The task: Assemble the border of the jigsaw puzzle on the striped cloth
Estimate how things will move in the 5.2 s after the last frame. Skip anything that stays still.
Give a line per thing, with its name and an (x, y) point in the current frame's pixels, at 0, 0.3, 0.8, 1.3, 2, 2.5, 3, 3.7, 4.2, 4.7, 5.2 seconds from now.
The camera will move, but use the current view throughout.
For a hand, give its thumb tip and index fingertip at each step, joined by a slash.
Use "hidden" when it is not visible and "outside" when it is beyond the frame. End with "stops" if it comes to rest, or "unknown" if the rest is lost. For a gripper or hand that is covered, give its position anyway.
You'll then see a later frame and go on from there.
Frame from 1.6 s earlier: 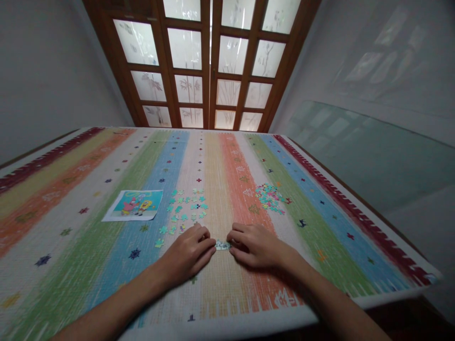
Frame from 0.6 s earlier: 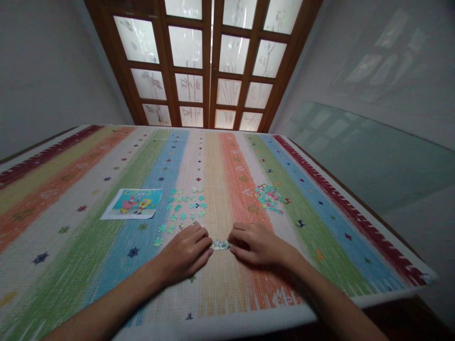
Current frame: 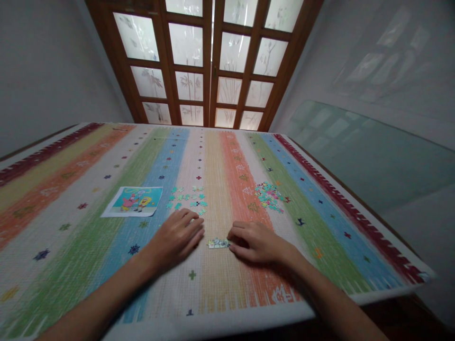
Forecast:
left hand: (202, 231)/(204, 228) (184, 210)/(185, 202) (169, 199)/(172, 200) (168, 204)/(167, 208) (181, 230)/(181, 230) (180, 228)/(180, 230) (180, 228)/(181, 229) (186, 233)/(184, 237) (204, 249)/(205, 252) (206, 244)/(208, 249) (206, 247)/(210, 247)

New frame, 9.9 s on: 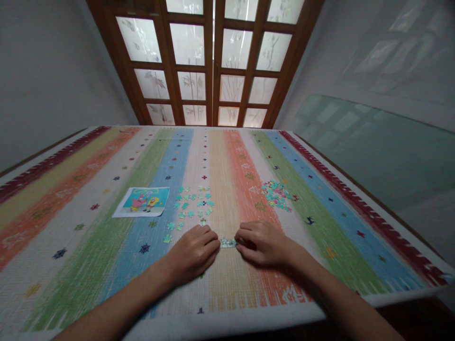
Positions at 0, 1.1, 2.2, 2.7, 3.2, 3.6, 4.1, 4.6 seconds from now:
small light green puzzle piece: hidden hidden (208, 187) (214, 192) (234, 221) (242, 236) (238, 243) (239, 242)
right hand: (240, 246)/(242, 248) (239, 244)/(243, 244) (208, 188)/(209, 188) (215, 189)/(217, 188) (237, 222)/(236, 219) (241, 237)/(241, 239) (240, 238)/(236, 245) (241, 241)/(241, 245)

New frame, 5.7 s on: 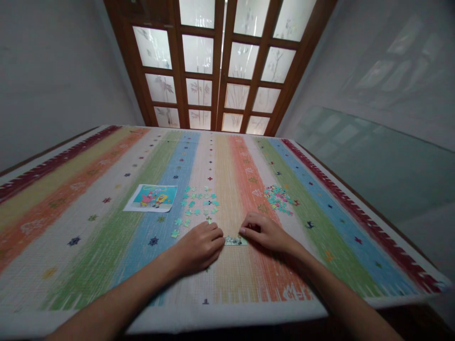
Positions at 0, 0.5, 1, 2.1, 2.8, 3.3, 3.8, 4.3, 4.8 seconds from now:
small teal patterned puzzle piece: hidden hidden hidden hidden hidden hidden (208, 212) (214, 216) (218, 226)
left hand: (223, 245)/(220, 249) (223, 244)/(219, 250) (208, 219)/(213, 207) (204, 216)/(212, 210) (205, 216)/(211, 211) (205, 216)/(210, 211) (207, 215)/(212, 211) (210, 219)/(220, 215) (213, 226)/(224, 223)
right hand: (240, 231)/(242, 236) (248, 214)/(257, 231) (257, 228)/(264, 241) (263, 233)/(266, 246) (266, 228)/(272, 245) (270, 229)/(271, 245) (268, 226)/(267, 243) stops

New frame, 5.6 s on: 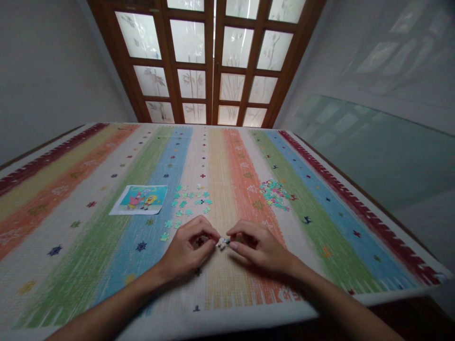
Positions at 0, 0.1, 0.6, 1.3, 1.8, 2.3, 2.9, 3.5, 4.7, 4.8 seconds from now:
small teal patterned puzzle piece: (222, 242) (227, 255) (228, 255) (243, 239) stops
left hand: (215, 237)/(219, 242) (213, 237)/(219, 241) (217, 245)/(221, 243) stops
right hand: (231, 244)/(227, 240) (231, 244)/(226, 241) (231, 258)/(231, 260) (245, 241)/(242, 244) (250, 244)/(244, 241) (248, 247)/(245, 242) (246, 244)/(245, 241) (247, 243)/(245, 240) (247, 244)/(247, 243) (248, 243)/(249, 243)

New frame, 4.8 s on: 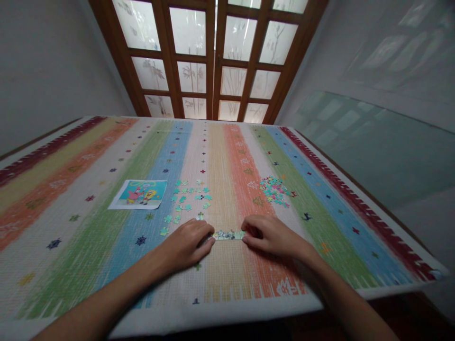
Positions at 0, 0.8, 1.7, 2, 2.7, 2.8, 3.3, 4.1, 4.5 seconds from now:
small turquoise puzzle piece: hidden hidden (200, 180) (205, 177) (204, 190) (203, 195) (210, 216) (226, 204) (226, 207)
left hand: (213, 240)/(213, 241) (213, 240)/(213, 240) (215, 238)/(209, 242) (214, 238)/(209, 242) (203, 215)/(203, 208) (202, 213)/(201, 203) (209, 223)/(211, 217) (184, 196)/(186, 190) (187, 194)/(190, 190)
right hand: (247, 239)/(248, 239) (238, 228)/(235, 231) (202, 182)/(198, 182) (204, 183)/(203, 183) (201, 188)/(203, 187) (200, 193)/(202, 193) (207, 221)/(212, 214) (227, 208)/(225, 205) (228, 208)/(225, 200)

